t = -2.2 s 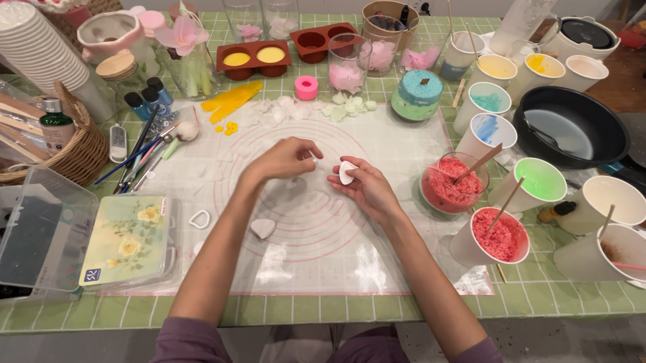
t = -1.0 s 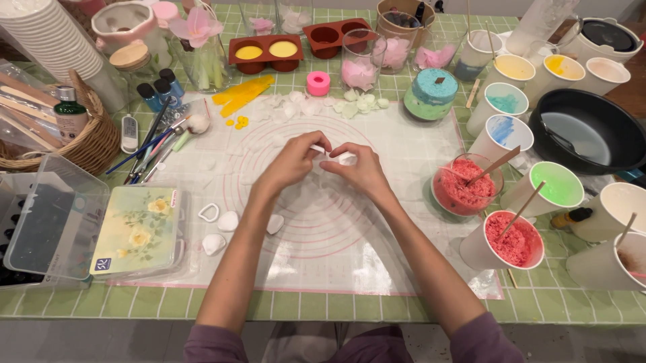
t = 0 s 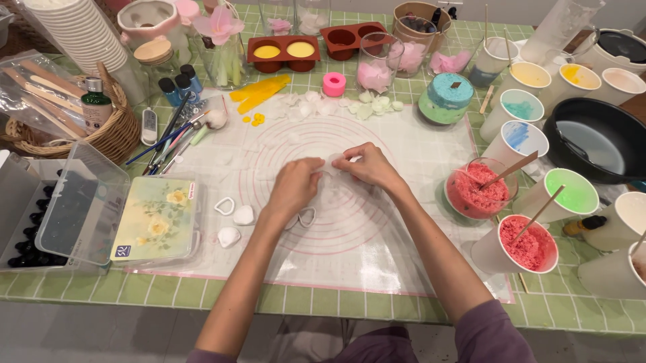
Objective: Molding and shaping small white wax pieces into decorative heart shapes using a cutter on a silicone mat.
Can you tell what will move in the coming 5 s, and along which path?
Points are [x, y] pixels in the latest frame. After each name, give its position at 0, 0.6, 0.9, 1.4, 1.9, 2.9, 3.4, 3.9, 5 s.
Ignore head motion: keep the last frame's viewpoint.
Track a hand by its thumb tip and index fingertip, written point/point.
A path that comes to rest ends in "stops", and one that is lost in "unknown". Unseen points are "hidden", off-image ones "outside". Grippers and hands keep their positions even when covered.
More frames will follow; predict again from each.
white petal mold, concave half: [354, 158] [355, 157] [357, 159] [371, 159] [378, 162] [373, 161] [374, 162] [374, 166] [368, 167]
thin translucent wax petal: [332, 161] [334, 159] [335, 162] [338, 162] [361, 142] [370, 158] [371, 159] [372, 163] [367, 165]
left hand: [317, 175]/[322, 163] [319, 184]/[326, 167] [316, 188]/[328, 168] [320, 175]/[325, 161] [352, 137]/[355, 135] [368, 155]/[366, 152] [369, 156]/[367, 153] [367, 161]/[364, 158] [362, 163]/[357, 156]
right hand: [334, 164]/[339, 167] [337, 159]/[341, 166] [339, 162]/[344, 165] [349, 159]/[347, 165] [395, 150]/[370, 144] [381, 162]/[375, 146] [384, 159]/[373, 148] [381, 162]/[372, 148] [369, 174]/[367, 156]

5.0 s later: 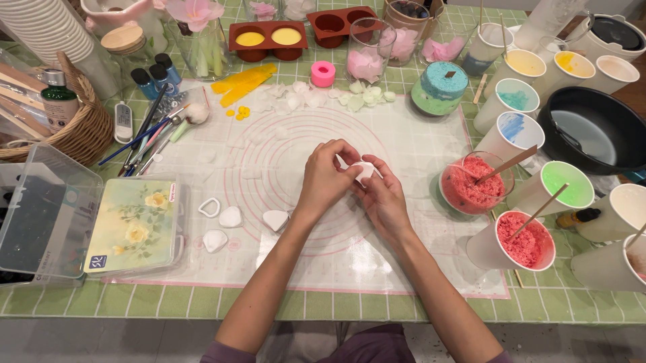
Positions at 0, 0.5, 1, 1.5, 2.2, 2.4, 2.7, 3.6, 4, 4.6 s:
white petal mold, concave half: [364, 170] [365, 173] [361, 172] [367, 170] [366, 168] [368, 166] [375, 167] [381, 140] [353, 142] [350, 136]
white petal mold, convex half: [275, 219] [275, 219] [297, 198] [359, 177] [361, 170] [365, 170] [374, 171] [377, 145] [350, 145] [348, 141]
left hand: [359, 168]/[353, 161] [298, 190]/[302, 181] [300, 211]/[299, 191] [363, 181]/[358, 169] [365, 177]/[360, 160] [364, 178]/[348, 142] [380, 180]/[379, 161] [377, 139]/[381, 124] [352, 141]/[357, 132] [348, 137]/[352, 124]
right hand: [366, 179]/[363, 158] [372, 177]/[366, 158] [378, 167]/[361, 154] [380, 168]/[361, 154] [376, 169]/[361, 156] [379, 171]/[361, 155] [385, 173]/[371, 161] [389, 145]/[376, 124] [358, 144]/[349, 134] [364, 137]/[348, 123]

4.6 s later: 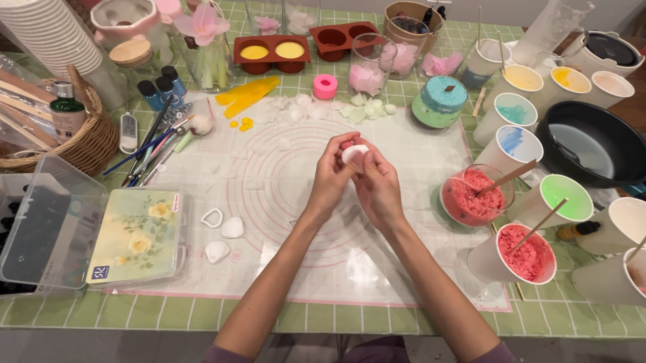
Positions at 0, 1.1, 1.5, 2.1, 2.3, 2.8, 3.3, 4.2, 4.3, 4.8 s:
white petal mold, concave half: [356, 150] [367, 161] [369, 160] [375, 163] [375, 164] [373, 166] [390, 157] [419, 165] [421, 166] [416, 169]
white petal mold, convex half: [354, 154] [361, 160] [333, 148] [347, 167] [349, 171] [320, 162] hidden hidden hidden hidden
white heart-shaped cutter: [294, 224] [294, 224] [294, 224] [294, 224] [294, 224] [294, 224] [294, 224] [304, 231] [306, 221] [356, 168]
thin translucent wax petal: hidden hidden [369, 158] [372, 161] [371, 162] [350, 163] hidden hidden hidden hidden
left hand: [355, 151]/[359, 139] [368, 162]/[358, 134] [339, 147]/[338, 139] [366, 167]/[362, 157] [369, 175]/[364, 165] [346, 164]/[345, 161] [267, 169]/[263, 167] [297, 247]/[310, 224] [301, 234]/[313, 208] [358, 162]/[361, 159]
right hand: [371, 152]/[355, 137] [377, 165]/[366, 143] [387, 162]/[369, 151] [382, 165]/[375, 152] [380, 169]/[376, 154] [390, 166]/[373, 156] [409, 158]/[391, 151] [432, 159]/[422, 149] [436, 160]/[425, 150] [425, 157]/[417, 151]

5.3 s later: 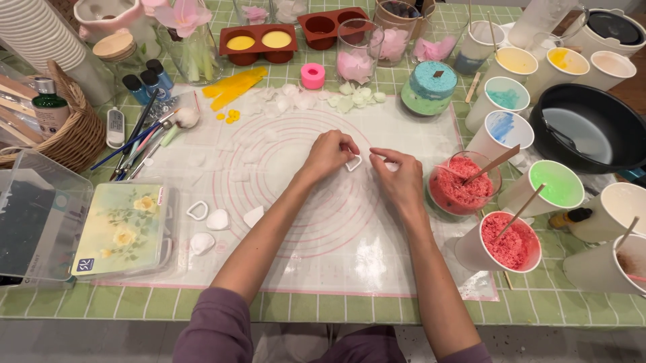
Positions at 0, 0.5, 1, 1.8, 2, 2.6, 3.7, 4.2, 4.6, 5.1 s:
white petal mold, concave half: [392, 166] hidden hidden hidden hidden hidden [381, 180] [379, 168] [363, 175] [359, 173]
white heart-shaped cutter: [353, 161] [356, 163] [357, 165] [354, 165] [355, 164] [358, 162] [353, 150] [337, 132] [348, 147] [346, 146]
left hand: [350, 157]/[355, 152] [351, 169]/[350, 153] [351, 174]/[349, 160] [345, 171]/[349, 162] [349, 171]/[350, 159] [352, 174]/[349, 154] [350, 157]/[351, 153] [330, 138]/[340, 123] [342, 152]/[349, 146] [343, 149]/[349, 148]
right hand: [373, 157]/[374, 149] [363, 173]/[367, 159] [367, 172]/[364, 162] [361, 170]/[366, 171] [361, 171]/[367, 174] [359, 183]/[371, 154] [356, 184]/[371, 167] [357, 158]/[355, 149] [360, 144]/[349, 142] [358, 143]/[343, 152]

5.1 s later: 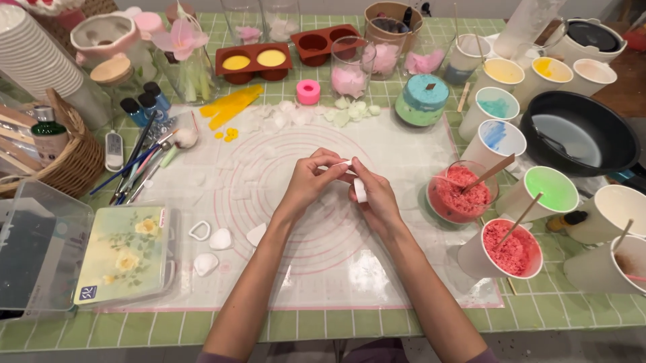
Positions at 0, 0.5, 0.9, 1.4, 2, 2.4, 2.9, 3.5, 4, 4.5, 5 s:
white petal mold, concave half: [359, 190] [359, 190] [361, 195] [364, 198] [351, 199] [347, 181] [338, 183] [339, 181] [338, 181] [336, 184] [340, 186]
white petal mold, convex half: [256, 235] [256, 235] [256, 235] [256, 235] [256, 235] [256, 235] [256, 235] [256, 235] [256, 235] [266, 223] [332, 184]
white heart-shaped cutter: [345, 163] [347, 164] [346, 161] [308, 211] [291, 250] stops
thin translucent wax petal: [347, 164] [348, 165] [347, 163] [343, 178] [327, 182] [337, 171] [337, 181] [337, 180] [337, 179] [336, 182] hidden
left hand: [343, 166]/[348, 166] [345, 169]/[349, 172] [343, 166]/[348, 162] [319, 216]/[318, 190] [320, 186]/[321, 185] [329, 177]/[326, 175] [331, 181]/[325, 180] [328, 182]/[323, 166] [315, 180]/[308, 171] [261, 242]/[266, 216] [319, 197]/[341, 171]
right hand: [357, 160]/[342, 170] [359, 161]/[342, 169] [348, 173]/[343, 159] [351, 179]/[347, 170] [353, 171]/[335, 180] [354, 176]/[345, 163] [356, 170]/[338, 167] [342, 179]/[343, 168] [342, 184]/[338, 168] [353, 175]/[340, 169] [354, 175]/[336, 168]

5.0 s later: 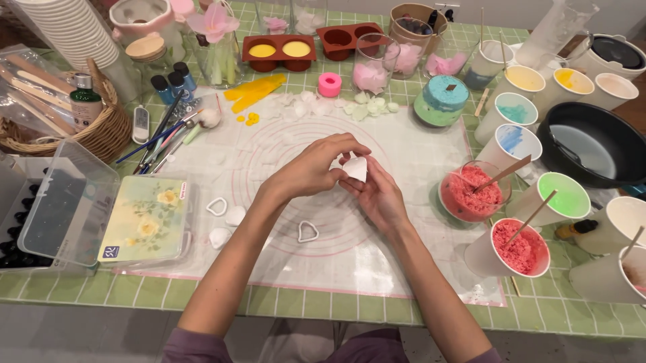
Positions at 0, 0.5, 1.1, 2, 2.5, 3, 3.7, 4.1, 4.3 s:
white petal mold, concave half: [360, 171] [362, 171] [362, 171] [372, 157] [361, 155] [363, 160] [358, 154] [355, 155] [351, 151]
white petal mold, convex half: [354, 167] [357, 167] [360, 166] [372, 161] [359, 158] [359, 161] [355, 157] [352, 157] [345, 153]
left hand: [342, 177]/[366, 154] [340, 172]/[371, 152] [347, 172]/[367, 149] [377, 168]/[377, 152] [363, 162]/[366, 146] [358, 166]/[365, 153] [360, 163]/[363, 148] [356, 160]/[359, 149] [349, 153]/[353, 139]
right hand: [375, 161]/[358, 154] [375, 161]/[354, 156] [378, 159]/[357, 154] [377, 163]/[368, 152] [370, 162]/[356, 150] [375, 162]/[361, 158] [357, 164]/[357, 152] [356, 164]/[355, 152] [358, 158]/[348, 142]

